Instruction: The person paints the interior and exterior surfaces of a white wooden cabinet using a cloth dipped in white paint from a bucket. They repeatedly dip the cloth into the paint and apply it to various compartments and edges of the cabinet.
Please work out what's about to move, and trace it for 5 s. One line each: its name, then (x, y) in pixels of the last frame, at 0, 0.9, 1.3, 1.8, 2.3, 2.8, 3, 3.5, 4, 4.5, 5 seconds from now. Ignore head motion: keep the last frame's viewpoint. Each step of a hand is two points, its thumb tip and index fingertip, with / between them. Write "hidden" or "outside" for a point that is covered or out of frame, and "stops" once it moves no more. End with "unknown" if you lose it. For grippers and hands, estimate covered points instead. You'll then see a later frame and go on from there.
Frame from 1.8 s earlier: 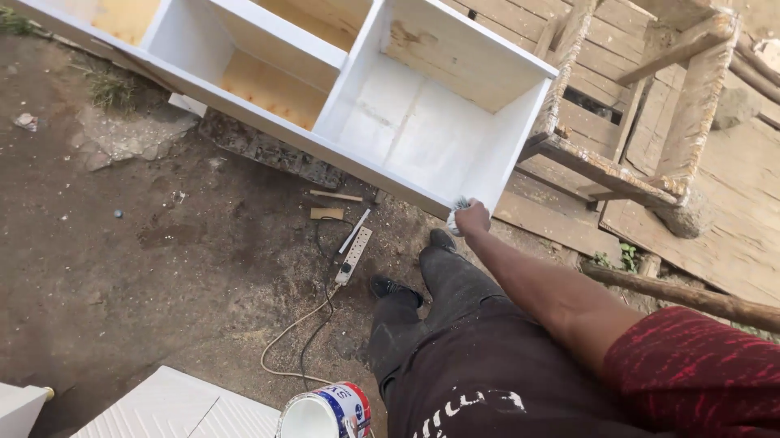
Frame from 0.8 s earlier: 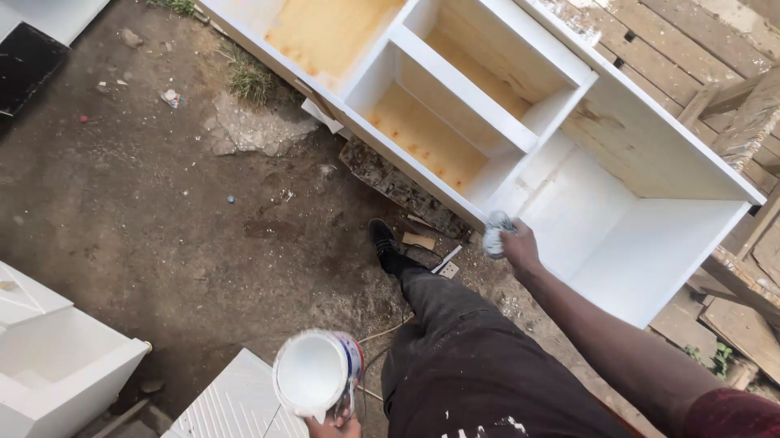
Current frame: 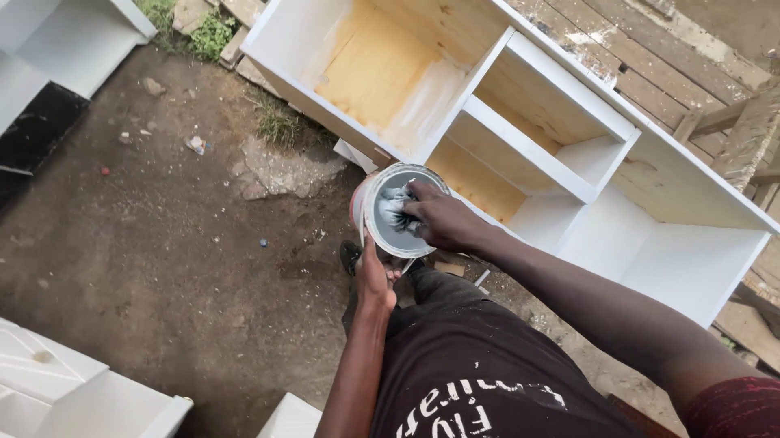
paint bucket with red and blue label: (399, 212) (434, 199) (416, 209) (388, 230) (381, 224) (369, 234) (366, 229) (353, 225) (335, 229) (351, 251) (392, 243)
paint-soaked cloth: (397, 208) (477, 211) (524, 188) (458, 201) (482, 214) (501, 219) (493, 217) (513, 219) (523, 219) (498, 205) (418, 166)
left hand: (366, 229)/(385, 238) (404, 198)/(407, 210) (388, 215)/(400, 221) (366, 229)/(373, 240) (361, 229)/(370, 237) (350, 234)/(357, 242) (346, 232)/(354, 240) (331, 231)/(338, 239) (316, 237)/(323, 243) (336, 252)/(339, 259) (377, 252)/(382, 255)
right hand: (417, 226)/(406, 214) (501, 189)/(482, 189) (542, 176)/(519, 180) (465, 202)/(459, 200) (487, 212)/(479, 207) (502, 214)/(493, 210) (496, 215)/(490, 209) (511, 221)/(504, 215) (523, 221)/(515, 219) (507, 209)/(495, 210) (432, 181)/(422, 176)

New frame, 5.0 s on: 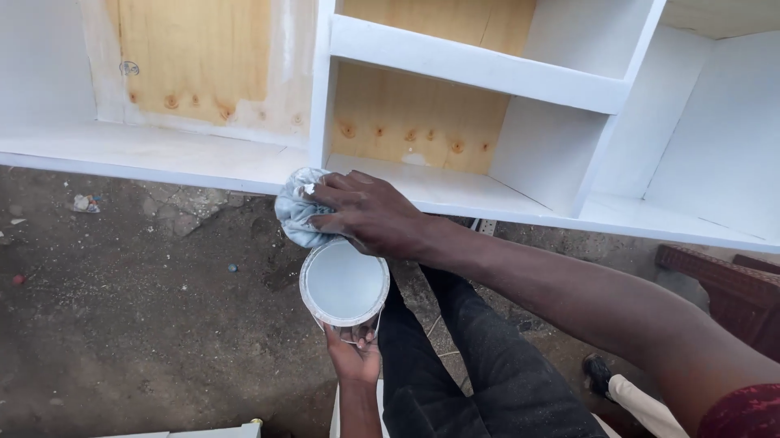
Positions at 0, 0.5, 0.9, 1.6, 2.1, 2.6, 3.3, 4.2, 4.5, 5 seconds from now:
paint bucket with red and blue label: (345, 281) (360, 263) (355, 271) (374, 242) (381, 242) (389, 246) (384, 248) (378, 255) (372, 249) (381, 258)
paint-soaked cloth: (305, 208) (510, 177) (351, 149) (385, 156) (390, 247) (387, 251) (523, 166) (519, 183) (498, 173) (520, 197)
left hand: (326, 313)/(340, 300) (337, 297)/(353, 287) (329, 299)/(347, 289) (335, 264)/(363, 262) (347, 253)/(364, 260) (353, 261)/(374, 269) (348, 270)/(364, 264) (343, 280)/(359, 272) (341, 272)/(360, 265) (346, 280)/(361, 276)
right hand: (339, 220)/(320, 221) (521, 192)/(513, 182) (353, 149)/(348, 148) (386, 149)/(377, 142) (406, 277)/(392, 237) (383, 244)/(384, 229) (521, 151)/(512, 148) (504, 180)/(514, 179) (492, 166)/(502, 181) (517, 191)/(497, 184)

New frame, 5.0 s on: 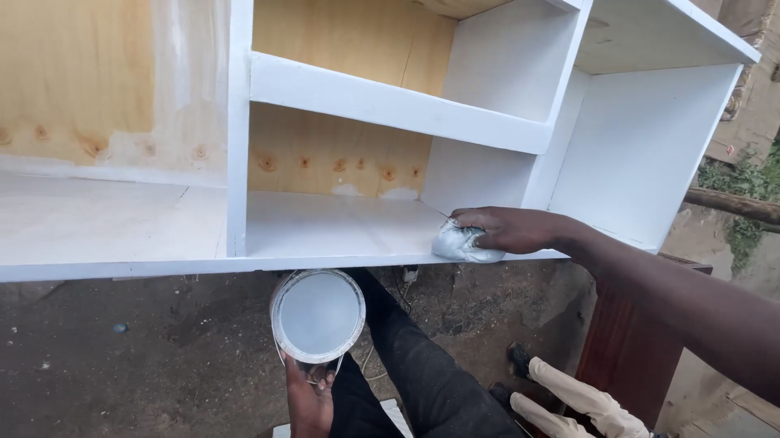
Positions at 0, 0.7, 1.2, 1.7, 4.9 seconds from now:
paint bucket with red and blue label: (318, 314) (322, 309) (334, 294) (345, 293) (344, 293)
paint-soaked cloth: (463, 241) (463, 236) (397, 259) (419, 319) (371, 179)
left hand: (280, 350)/(295, 338) (295, 340)/(312, 325) (301, 326)/(316, 312) (314, 320)/(333, 313) (322, 337)/(337, 319)
right hand: (461, 236)/(439, 227) (481, 243)/(468, 236) (428, 291)/(415, 265) (453, 367)/(431, 301) (375, 167)/(384, 171)

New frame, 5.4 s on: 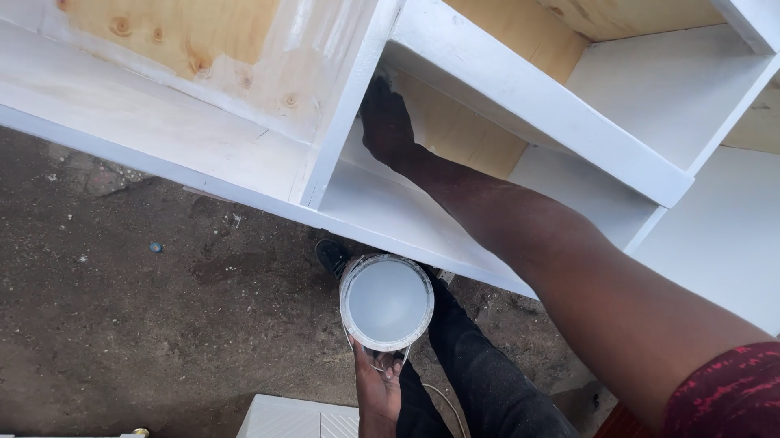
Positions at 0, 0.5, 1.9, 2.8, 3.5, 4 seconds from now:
paint bucket with red and blue label: (386, 302) (390, 303) (382, 310) (377, 304) (375, 295) (367, 308)
paint-soaked cloth: (379, 80) (381, 77) (490, 175) (503, 151) (464, 188) (469, 209)
left hand: (349, 341)/(367, 325) (353, 339)/(364, 328) (344, 346)/(349, 335) (344, 332)/(352, 324) (334, 335)/(349, 321) (334, 339)/(346, 326)
right hand: (379, 123)/(362, 103) (381, 86)/(373, 84) (489, 187)/(478, 165) (492, 172)/(510, 146) (462, 189)/(464, 184) (487, 213)/(486, 216)

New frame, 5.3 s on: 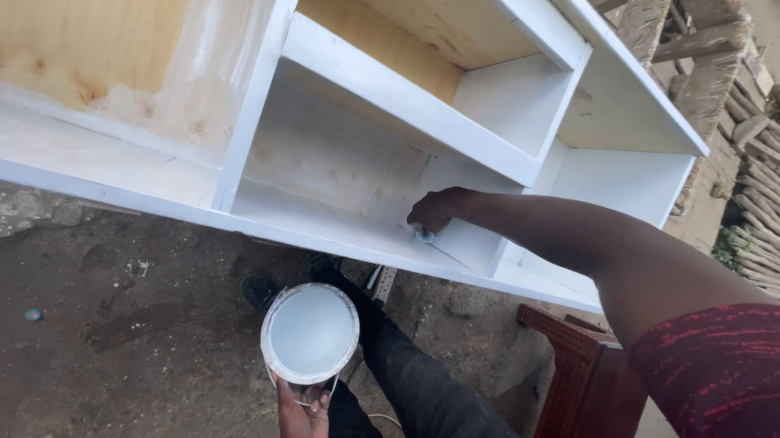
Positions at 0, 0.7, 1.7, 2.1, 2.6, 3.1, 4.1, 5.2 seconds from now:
paint bucket with red and blue label: (310, 332) (296, 334) (330, 316) (321, 316) (311, 311) (295, 331) (306, 317) (295, 344)
paint-soaked cloth: (423, 230) (488, 288) (316, 309) (368, 312) (476, 222) (461, 208) (450, 158) (440, 203)
left hand: (278, 371)/(281, 357) (251, 381)/(278, 361) (280, 358)/(304, 350) (281, 350)/(305, 342) (275, 355)/(302, 336) (259, 382)/(279, 357) (271, 366)/(287, 343) (262, 397)/(278, 369)
right hand: (434, 221)/(416, 225) (484, 298)/(480, 284) (328, 329)/(319, 314) (376, 298)/(356, 289) (475, 219)/(479, 213) (455, 201)/(460, 206) (439, 186)/(443, 184) (445, 201)/(439, 206)

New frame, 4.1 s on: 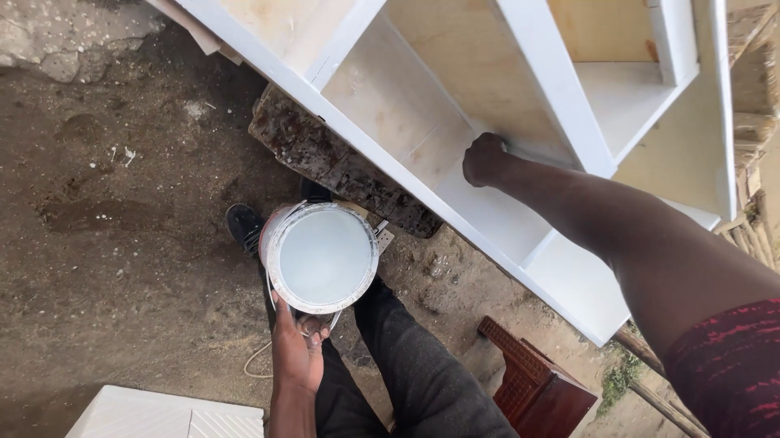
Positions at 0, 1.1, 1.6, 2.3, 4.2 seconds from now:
paint bucket with red and blue label: (319, 257) (300, 282) (307, 263) (281, 305) hidden
paint-soaked cloth: (500, 147) (477, 188) (477, 167) (554, 202) outside
left hand: (273, 296)/(289, 279) (255, 326)/(272, 303) (262, 311)/(281, 286) (217, 343)/(243, 321) unknown
right hand: (480, 172)/(482, 172) (484, 187)/(474, 191) (482, 179)/(490, 179) (550, 215)/(545, 200) outside

